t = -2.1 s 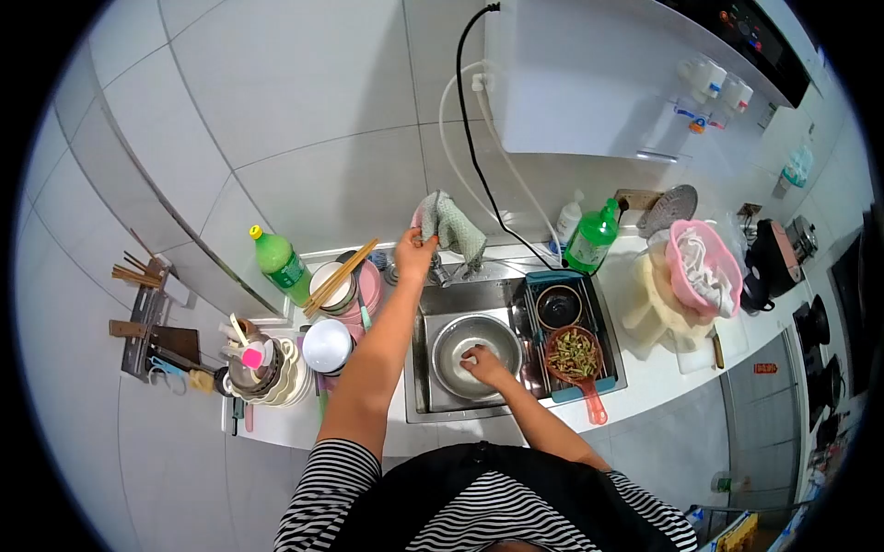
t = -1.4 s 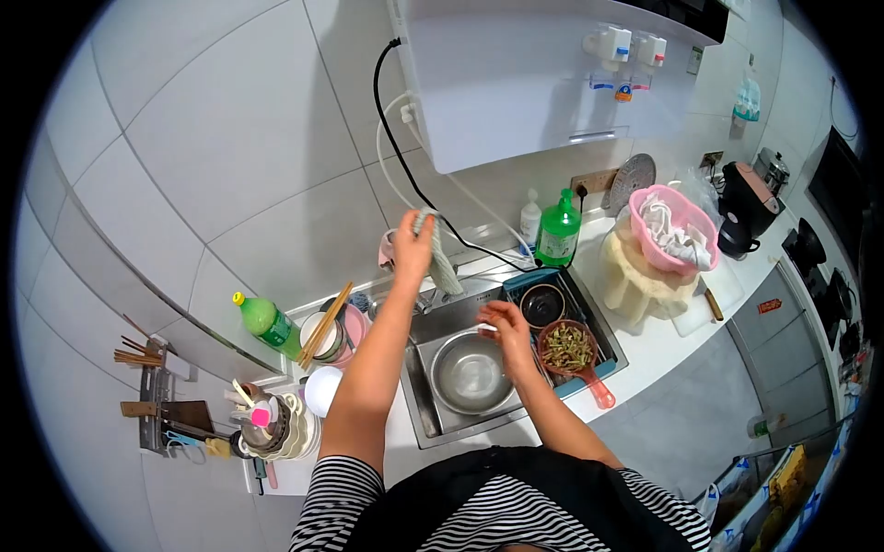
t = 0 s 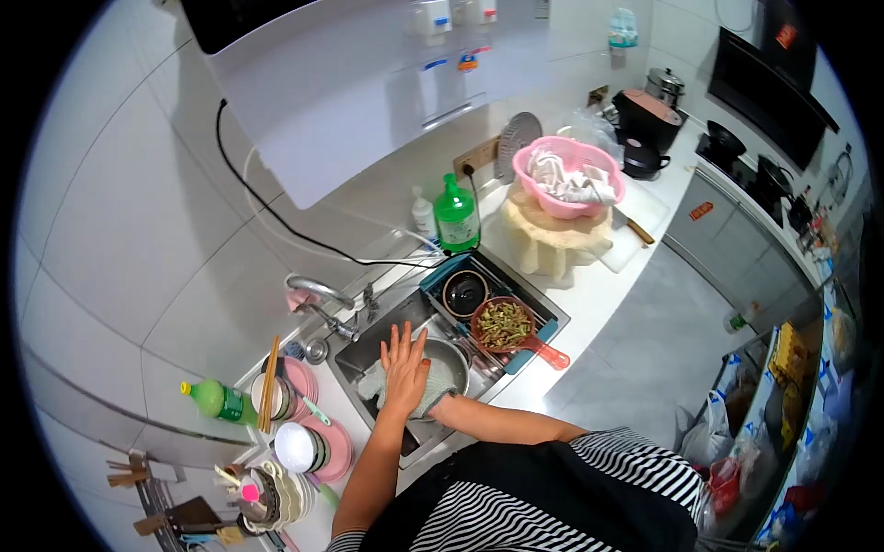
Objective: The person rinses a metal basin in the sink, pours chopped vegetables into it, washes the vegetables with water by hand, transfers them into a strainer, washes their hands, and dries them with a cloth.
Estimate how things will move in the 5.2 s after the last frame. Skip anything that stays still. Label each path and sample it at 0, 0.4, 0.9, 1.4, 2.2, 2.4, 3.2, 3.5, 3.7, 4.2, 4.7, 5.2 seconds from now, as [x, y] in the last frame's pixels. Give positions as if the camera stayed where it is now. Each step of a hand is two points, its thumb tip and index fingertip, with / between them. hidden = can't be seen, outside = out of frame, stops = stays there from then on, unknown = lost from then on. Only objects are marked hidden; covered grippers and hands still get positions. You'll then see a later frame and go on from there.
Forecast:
light green dish cloth: [418, 385] [422, 378] [447, 371] [440, 367] [433, 383] [432, 386] [426, 376] [435, 361] [421, 351] [412, 399] [409, 400] [397, 396]
left hand: [425, 359]/[422, 331] [417, 355]/[429, 327] [407, 351]/[432, 338] [427, 348]/[437, 363] [433, 344]/[435, 335] [450, 360]/[443, 333] [396, 343]/[419, 323] [407, 372]/[431, 354] [392, 379]/[412, 363] [396, 377]/[408, 357] unknown
right hand: [413, 352]/[393, 350] [418, 346]/[398, 344] [442, 344]/[423, 341] [442, 345]/[423, 343] [450, 381]/[432, 383] [438, 358]/[419, 360] [433, 331]/[414, 333] [430, 332]/[412, 335] [415, 340]/[401, 345] [411, 362]/[407, 353] [406, 382]/[402, 374] [377, 404]/[362, 382]

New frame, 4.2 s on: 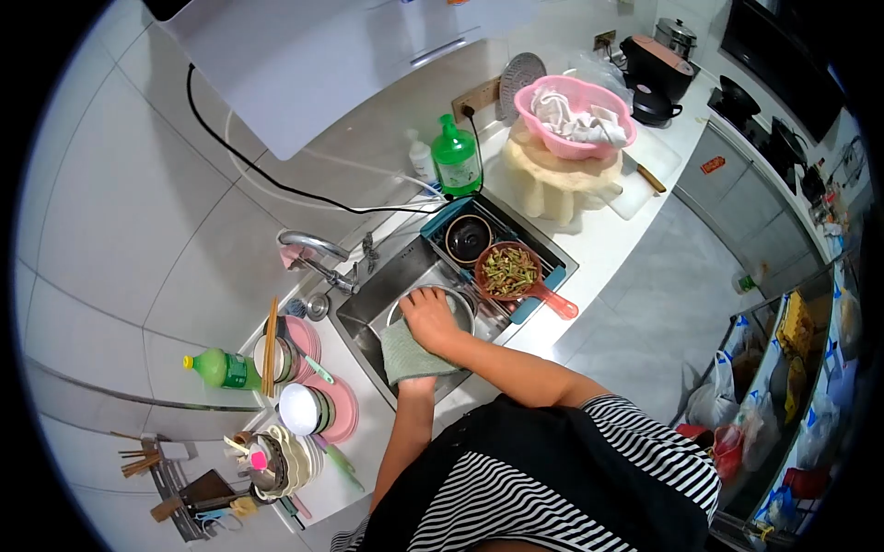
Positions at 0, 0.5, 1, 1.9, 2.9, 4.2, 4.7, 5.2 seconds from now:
light green dish cloth: [413, 353] [410, 355] [398, 350] [382, 344] [366, 352] [408, 352] [409, 368] [370, 404]
right hand: [410, 314]/[406, 305] [407, 336]/[402, 327] [375, 361]/[358, 339] [373, 334]/[356, 326] [376, 357]/[357, 345] [408, 341]/[388, 348] [411, 358]/[393, 368] [409, 376]/[394, 377]

